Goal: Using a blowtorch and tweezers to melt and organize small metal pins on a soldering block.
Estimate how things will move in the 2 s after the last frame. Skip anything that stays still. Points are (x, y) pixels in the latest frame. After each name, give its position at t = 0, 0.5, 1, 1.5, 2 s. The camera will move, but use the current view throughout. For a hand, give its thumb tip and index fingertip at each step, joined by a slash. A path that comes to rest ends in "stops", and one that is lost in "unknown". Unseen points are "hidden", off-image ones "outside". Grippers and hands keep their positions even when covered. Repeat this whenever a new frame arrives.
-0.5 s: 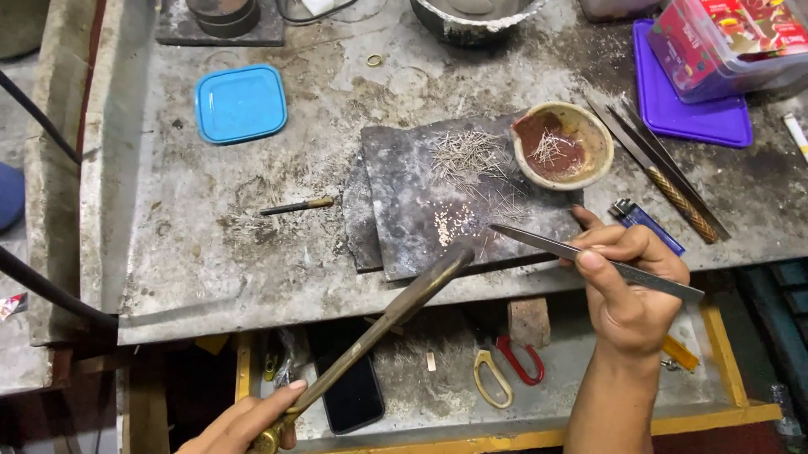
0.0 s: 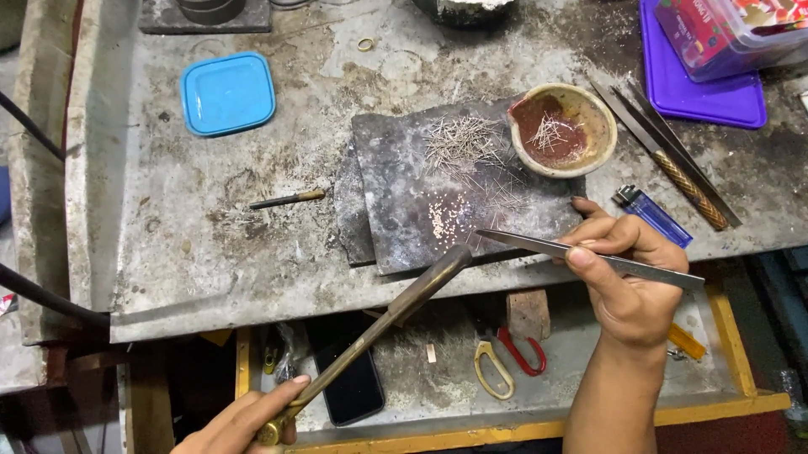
left hand: (294, 450)/(307, 371) (287, 440)/(311, 369) (280, 429)/(318, 363) (288, 441)/(307, 367) (284, 442)/(308, 370)

